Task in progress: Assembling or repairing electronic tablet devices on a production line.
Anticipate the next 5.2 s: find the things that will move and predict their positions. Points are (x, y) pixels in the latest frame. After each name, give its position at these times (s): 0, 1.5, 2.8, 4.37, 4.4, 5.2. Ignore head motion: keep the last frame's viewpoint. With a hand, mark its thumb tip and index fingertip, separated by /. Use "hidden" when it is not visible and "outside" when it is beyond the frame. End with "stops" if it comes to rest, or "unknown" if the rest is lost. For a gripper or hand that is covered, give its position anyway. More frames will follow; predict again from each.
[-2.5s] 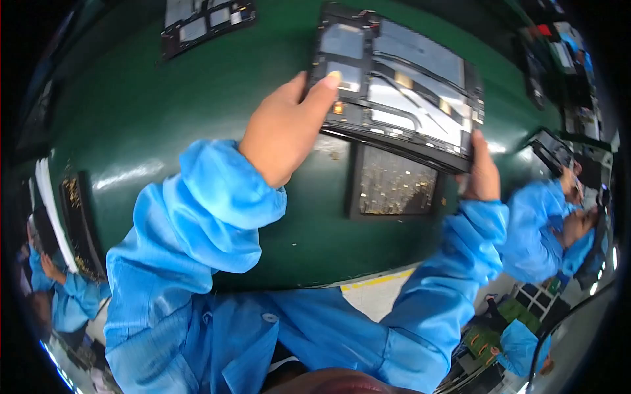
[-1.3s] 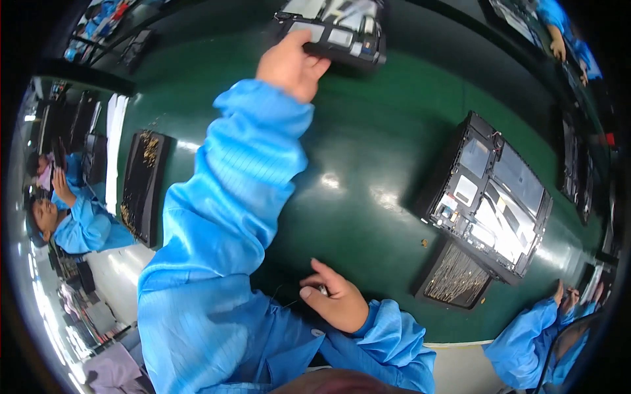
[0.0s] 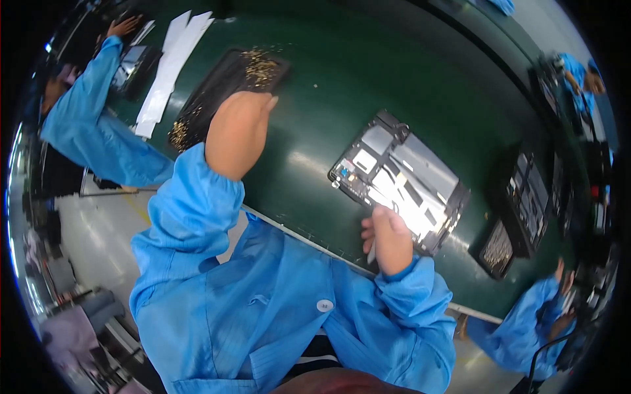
white tape-wrapped pressing tool: (373, 251) (403, 216) (399, 195) hidden hidden hidden
left hand: (270, 105)/(268, 99) (352, 202)/(366, 197) (320, 158)/(324, 167) (324, 173)/(344, 194) (324, 173)/(343, 194) (356, 226)/(353, 216)
right hand: (377, 210)/(371, 206) (441, 202)/(425, 190) (438, 176)/(417, 169) (491, 271)/(487, 272) (491, 271)/(488, 272) (504, 283)/(498, 279)

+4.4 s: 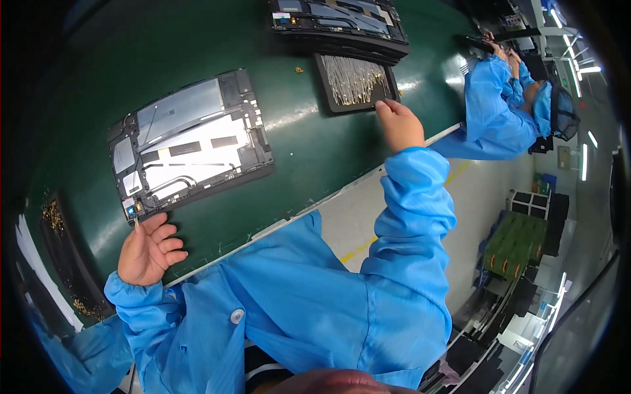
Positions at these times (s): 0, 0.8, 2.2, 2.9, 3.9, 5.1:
white tape-wrapped pressing tool: hidden hidden (251, 163) (219, 168) (315, 191) (311, 178)
thin grey antenna cable: hidden (399, 93) (158, 216) (160, 215) hidden hidden
left hand: (137, 222)/(164, 214) (189, 230)/(190, 216) (218, 188)/(221, 176) (221, 192)/(222, 181) (224, 203)/(217, 180) (119, 129)/(114, 128)
right hand: (381, 102)/(382, 104) (403, 102)/(393, 104) (269, 142)/(264, 124) (230, 158)/(228, 153) (318, 158)/(312, 151) (309, 150)/(312, 140)

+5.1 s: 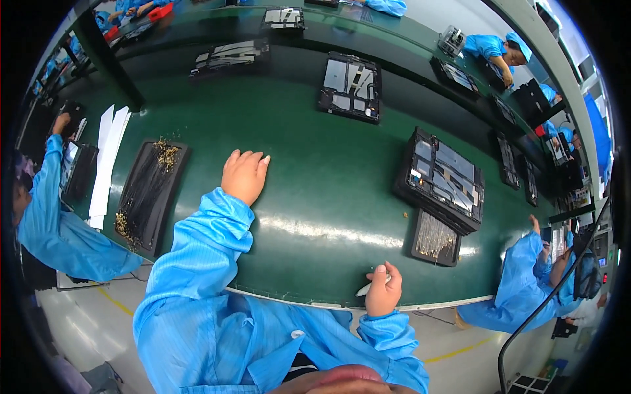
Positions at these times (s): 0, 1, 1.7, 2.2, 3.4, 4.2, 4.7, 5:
open black tablet chassis: (351, 87) (332, 83) (284, 227) (299, 217) stops
white tape-wrapped pressing tool: (369, 287) hidden hidden hidden (303, 268) (289, 248) (278, 245) (285, 244)
thin black antenna cable: hidden hidden hidden hidden (260, 231) (211, 232) stops
left hand: (264, 159)/(258, 153) (290, 96)/(275, 75) (221, 170)/(225, 161) (146, 170)/(140, 172) (204, 231)/(208, 218) (255, 251)/(260, 243) stops
right hand: (379, 268)/(383, 262) (375, 278)/(381, 269) (378, 277)/(381, 270) (342, 287)/(346, 278) (297, 230)/(286, 233) (305, 236)/(306, 221) (292, 236)/(286, 230) (301, 234)/(293, 229)

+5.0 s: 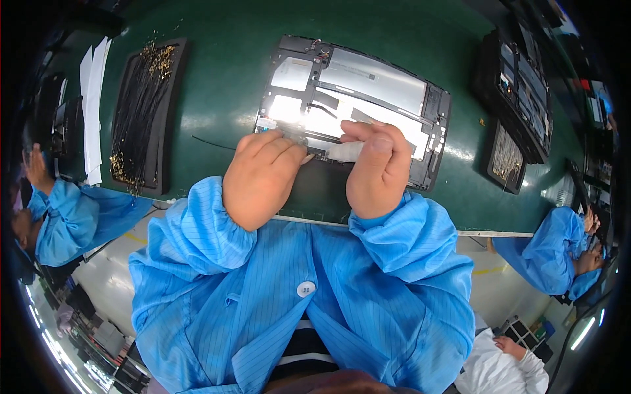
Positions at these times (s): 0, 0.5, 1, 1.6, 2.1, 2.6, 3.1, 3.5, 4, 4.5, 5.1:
white tape-wrapped pressing tool: (345, 152) (336, 154) (343, 145) (349, 137) hidden hidden hidden (413, 212) (418, 175) (410, 171) (441, 203)
thin black antenna cable: (227, 148) (227, 148) (226, 152) hidden hidden (362, 77) stops
thin grey antenna cable: hidden hidden hidden hidden hidden (501, 175) (396, 201) (389, 171) (382, 168) hidden hidden
left hand: (296, 162)/(302, 150) (297, 163)/(301, 151) (291, 168)/(297, 152) (260, 160)/(262, 150) (285, 168)/(292, 167) (241, 142)/(274, 158) (315, 216)/(319, 199) (366, 177)/(378, 168) (359, 169)/(371, 161) (362, 171)/(373, 162) (320, 184)/(330, 159)
right hand: (371, 137)/(356, 128) (363, 138)/(344, 130) (308, 152)/(312, 141) (383, 101)/(367, 91) (296, 116)/(302, 99) (500, 184)/(492, 182) (409, 228)/(405, 222) (414, 169)/(395, 171) (443, 168)/(441, 149) (422, 161)/(414, 155) (462, 167)/(450, 163)

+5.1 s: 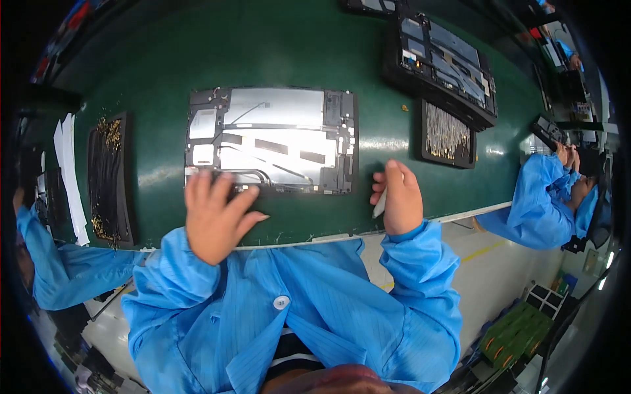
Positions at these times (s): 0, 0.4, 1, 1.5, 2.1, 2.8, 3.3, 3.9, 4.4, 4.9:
open black tablet chassis: (271, 140) (190, 24) (151, 18) (151, 18) (151, 18) hidden hidden hidden hidden hidden
open black tablet chassis: (373, 5) (373, 5) outside (242, 67) (259, 137) stops
white tape-wrapped pressing tool: (381, 204) (364, 199) (351, 22) (240, 184) (256, 238) (250, 220) hidden hidden (283, 211) (252, 176)
thin black antenna cable: hidden hidden hidden hidden hidden hidden hidden (231, 184) (202, 196) (179, 206)
left hand: (253, 215)/(251, 192) (184, 69)/(170, 59) (224, 115)/(211, 104) (208, 112)/(212, 107) (126, 150)/(122, 151) (109, 156)/(110, 160) (107, 171)/(104, 168) (196, 202)/(191, 194) (227, 202)/(229, 189) (224, 198)/(228, 186)
right hand: (391, 162)/(383, 162) (369, 151)/(364, 151) outside/(354, 7) (228, 131)/(216, 145) (236, 248)/(238, 236) (230, 222)/(234, 212) (221, 218)/(224, 207) (238, 193)/(239, 192) (260, 174)/(257, 178) (267, 155)/(265, 142)

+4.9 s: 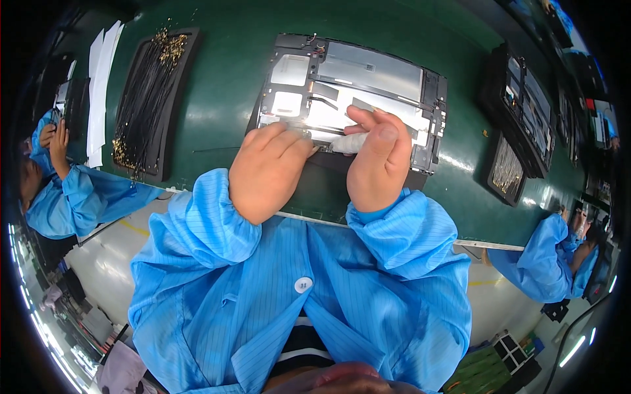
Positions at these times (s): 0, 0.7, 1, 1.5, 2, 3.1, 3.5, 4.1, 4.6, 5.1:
open black tablet chassis: (351, 101) (351, 101) (351, 101) (351, 101) (351, 101) (351, 101) (351, 101) (351, 101) (351, 101) (356, 86)
white tape-wrapped pressing tool: (348, 144) (346, 136) (345, 133) (353, 152) hidden (400, 233) (424, 171) (414, 163) (417, 155) (530, 200)
thin black antenna cable: (225, 149) (224, 146) (258, 135) (314, 122) (360, 63) stops
thin grey antenna cable: hidden hidden hidden hidden hidden (308, 169) (290, 139) (293, 126) hidden hidden
left hand: (294, 155)/(306, 144) (294, 158)/(304, 141) (239, 134)/(248, 143) (288, 163)/(293, 161) (267, 143)/(276, 154) (359, 231)/(379, 218) (368, 161)/(376, 151) (362, 159)/(376, 151) (323, 111)/(320, 95) (341, 159)/(348, 125)
right hand: (381, 129)/(369, 113) (313, 127)/(317, 140) (374, 97)/(359, 93) (362, 89)/(345, 92) (330, 98)/(326, 99) (383, 239)/(381, 234) (461, 153)/(443, 134) (440, 156)/(430, 143) (448, 124)/(430, 111) (559, 188)/(552, 183)

